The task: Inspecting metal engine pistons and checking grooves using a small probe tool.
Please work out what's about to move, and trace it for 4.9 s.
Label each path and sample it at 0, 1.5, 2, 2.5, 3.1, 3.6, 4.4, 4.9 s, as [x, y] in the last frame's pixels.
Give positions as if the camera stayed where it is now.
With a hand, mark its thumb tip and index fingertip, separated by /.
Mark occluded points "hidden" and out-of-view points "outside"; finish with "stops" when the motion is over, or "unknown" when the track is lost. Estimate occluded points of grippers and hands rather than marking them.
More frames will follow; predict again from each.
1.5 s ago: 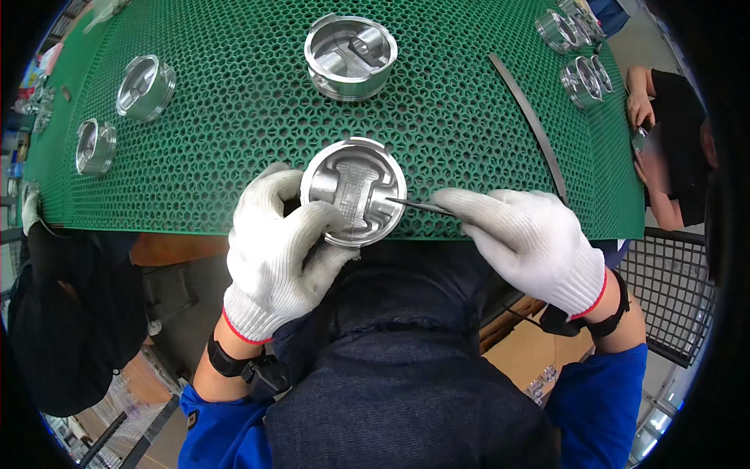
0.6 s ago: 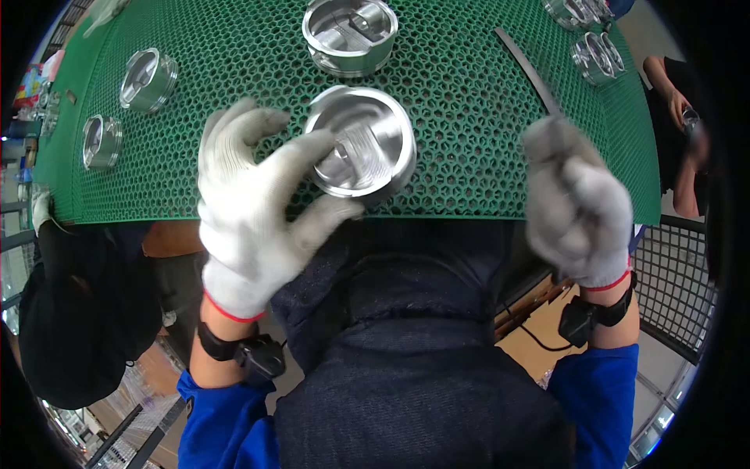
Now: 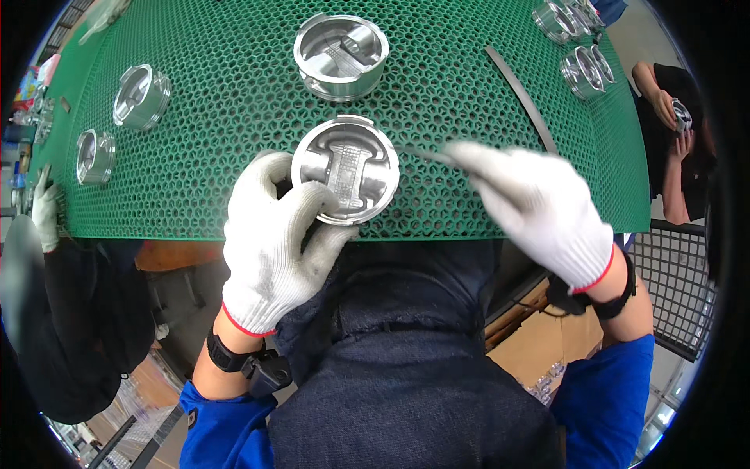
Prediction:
thin metal probe tool: [439, 157] [498, 159] [510, 162] [434, 177] [376, 278] [487, 191] [395, 237] [479, 237]
silver metal piston: [345, 170] [120, 88] [111, 81] stops
silver metal piston: [341, 56] [341, 56] [346, 116] [337, 186] [344, 182] [340, 168] [351, 167] [243, 135]
left hand: [345, 229]/[328, 201] [176, 115]/[153, 77] [318, 160]/[327, 128] [338, 244]/[321, 213] [344, 243]/[334, 210] [336, 227]/[328, 180] [337, 221]/[334, 197] [248, 178]/[231, 153]
right hand: [482, 188]/[456, 159] [503, 181]/[472, 163] [507, 188]/[474, 163] [472, 201]/[444, 174] [429, 300]/[390, 279] [510, 211]/[481, 172] [424, 275]/[384, 259] [478, 268]/[462, 225]

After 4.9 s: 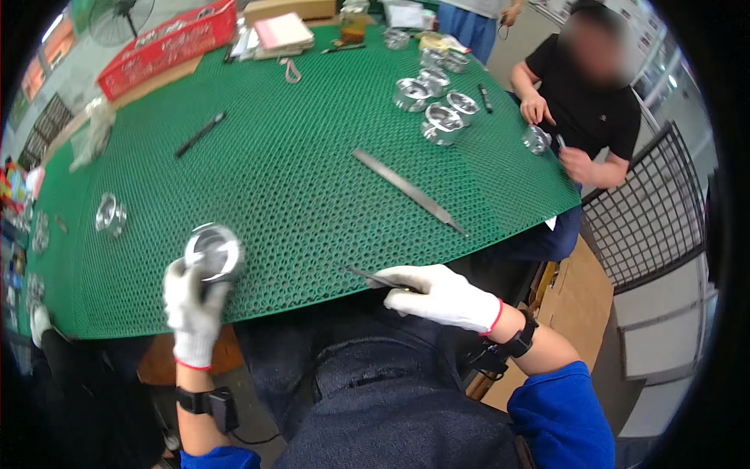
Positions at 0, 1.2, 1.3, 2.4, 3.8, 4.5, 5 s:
thin metal probe tool: [384, 281] [428, 86] [429, 86] [377, 112] [399, 220] [326, 240] [328, 292]
silver metal piston: [213, 254] [132, 243] stops
silver metal piston: [442, 123] [442, 123] [442, 123] [399, 147] [277, 267] [285, 269] [284, 269]
silver metal piston: [410, 95] [410, 95] [410, 95] [358, 115] [206, 200] stops
silver metal piston: [434, 81] [430, 78] [432, 79] [390, 91] [249, 175] stops
left hand: [222, 285]/[208, 268] [219, 296]/[211, 279] [216, 299]/[210, 281] [229, 291]/[221, 272] [276, 308]/[266, 280] [298, 313]/[280, 292] [301, 311]/[281, 294]
right hand: [388, 301]/[373, 279] [438, 98]/[430, 89] [437, 97]/[429, 88] [395, 132]/[384, 119] [399, 219]/[375, 214] [344, 244]/[325, 237] [341, 295]/[317, 285]

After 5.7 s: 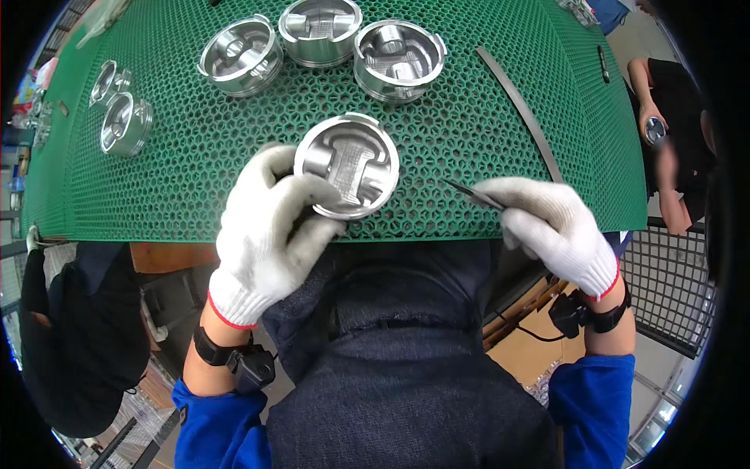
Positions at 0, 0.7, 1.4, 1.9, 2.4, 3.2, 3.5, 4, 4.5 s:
thin metal probe tool: [483, 198] [423, 208] [507, 162] [503, 162] [489, 162] [403, 243] [415, 220] [436, 179] [426, 194]
silver metal piston: [346, 166] [352, 170] [339, 173] [94, 117] stops
silver metal piston: [241, 56] [241, 56] [241, 56] [241, 56] [321, 198] [339, 196] [348, 199] [330, 181] [340, 181]
left hand: [337, 226]/[326, 186] [354, 227]/[335, 203] [336, 230]/[323, 205] [144, 127]/[122, 86] [312, 244]/[295, 212] [347, 254]/[334, 225] [342, 258]/[333, 216] [330, 234]/[319, 208] [348, 237]/[328, 211]
right hand: [505, 216]/[472, 184] [462, 230]/[430, 198] [512, 177]/[475, 156] [505, 178]/[470, 158] [491, 185]/[461, 163] [432, 258]/[405, 230] [430, 314]/[372, 277] [481, 196]/[454, 170] [462, 215]/[437, 184]

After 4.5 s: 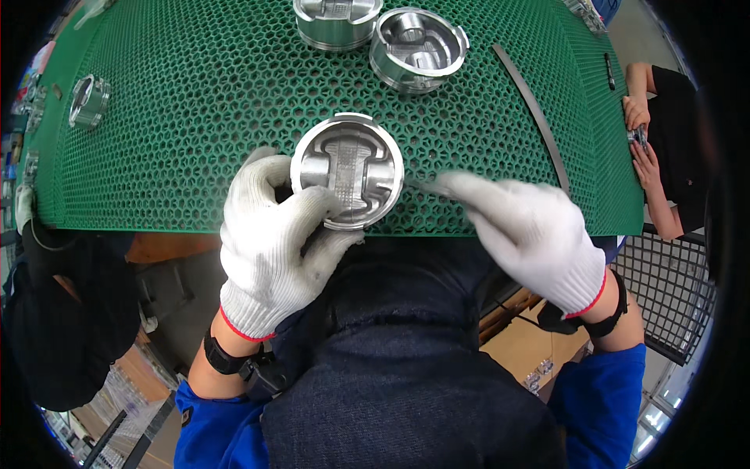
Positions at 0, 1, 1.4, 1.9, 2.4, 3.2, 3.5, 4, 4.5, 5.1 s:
thin metal probe tool: [436, 188] [479, 182] [487, 193] [422, 199] [394, 247] [423, 142] [427, 178] [404, 224] [372, 244] [528, 158]
silver metal piston: [347, 171] [114, 94] stops
silver metal piston: [417, 49] [415, 44] [340, 171] [337, 173] [337, 173] [336, 156] [342, 161] [342, 162] [341, 159] [211, 95]
left hand: [351, 230]/[332, 203] [345, 81]/[388, 31] [352, 246]/[351, 197] [337, 230]/[322, 204] [349, 236]/[331, 204] [338, 213]/[321, 189] [346, 219]/[326, 192] [337, 224]/[325, 200] [350, 218]/[328, 194] [212, 140]/[196, 124]
right hand: [471, 211]/[448, 178] [484, 207]/[451, 180] [493, 217]/[457, 183] [472, 224]/[435, 193] [419, 275]/[377, 253] [474, 171]/[437, 140] [475, 210]/[440, 169] [439, 248]/[411, 213] [415, 282]/[371, 256] [539, 166]/[502, 139]

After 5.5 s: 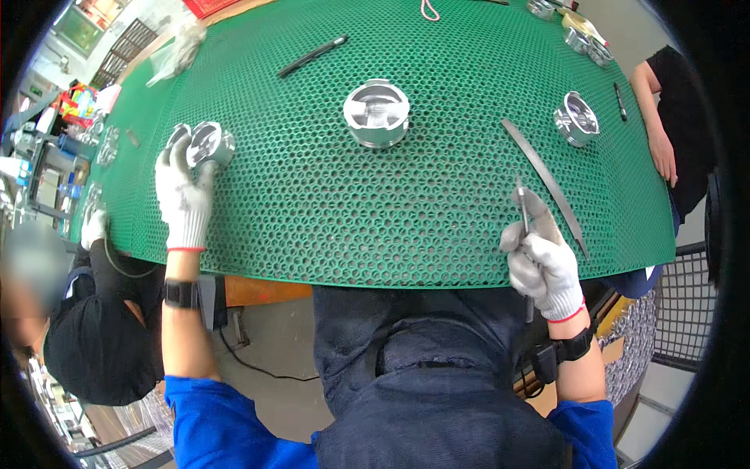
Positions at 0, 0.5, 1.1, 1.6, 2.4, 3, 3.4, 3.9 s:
thin metal probe tool: [526, 229] [514, 231] [450, 223] [449, 238] [482, 241] [445, 275] [415, 307] [498, 256]
silver metal piston: [376, 114] [384, 141] [383, 237] [383, 238] [390, 238] [394, 239] [391, 238] [225, 215]
left hand: [210, 161]/[194, 138] [381, 173]/[384, 150] [381, 279]/[373, 258] [388, 284]/[373, 262] [389, 286]/[381, 250] [386, 283]/[380, 262] [397, 279]/[386, 260] [232, 243]/[218, 228]
right hand: [536, 232]/[516, 194] [522, 237]/[493, 216] [473, 235]/[452, 214] [470, 251]/[447, 236] [498, 249]/[475, 228] [472, 289]/[452, 265] [434, 323]/[404, 305] [506, 277]/[486, 256]

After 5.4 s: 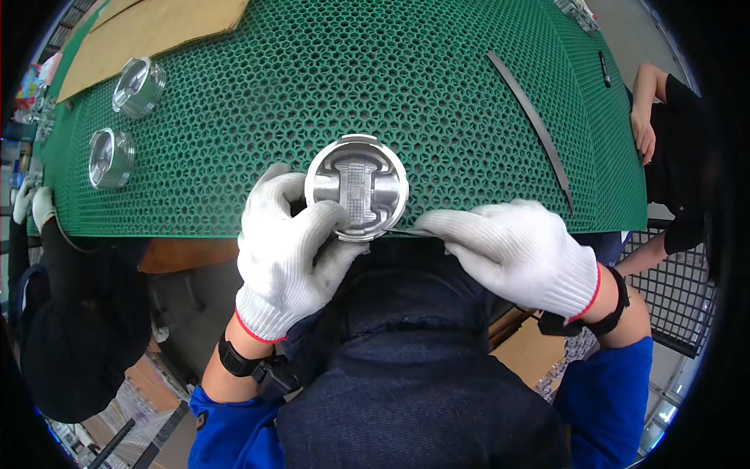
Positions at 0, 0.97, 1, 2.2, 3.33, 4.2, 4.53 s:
thin metal probe tool: [422, 233] [485, 195] [479, 191] [454, 157] [446, 58] [474, 110] [474, 110]
silver metal piston: [356, 188] [345, 168] [347, 171] [354, 178] [113, 144] hidden hidden
left hand: [354, 244]/[340, 217] [353, 226]/[337, 178] [347, 228]/[341, 186] [347, 238]/[331, 174] [222, 191]/[208, 147] [407, 212]/[401, 178] [249, 190]/[263, 166]
right hand: [457, 244]/[425, 224] [501, 209]/[466, 178] [499, 202]/[467, 171] [465, 182]/[433, 159] [438, 110]/[417, 67] [521, 300]/[526, 303] [553, 348]/[556, 350]

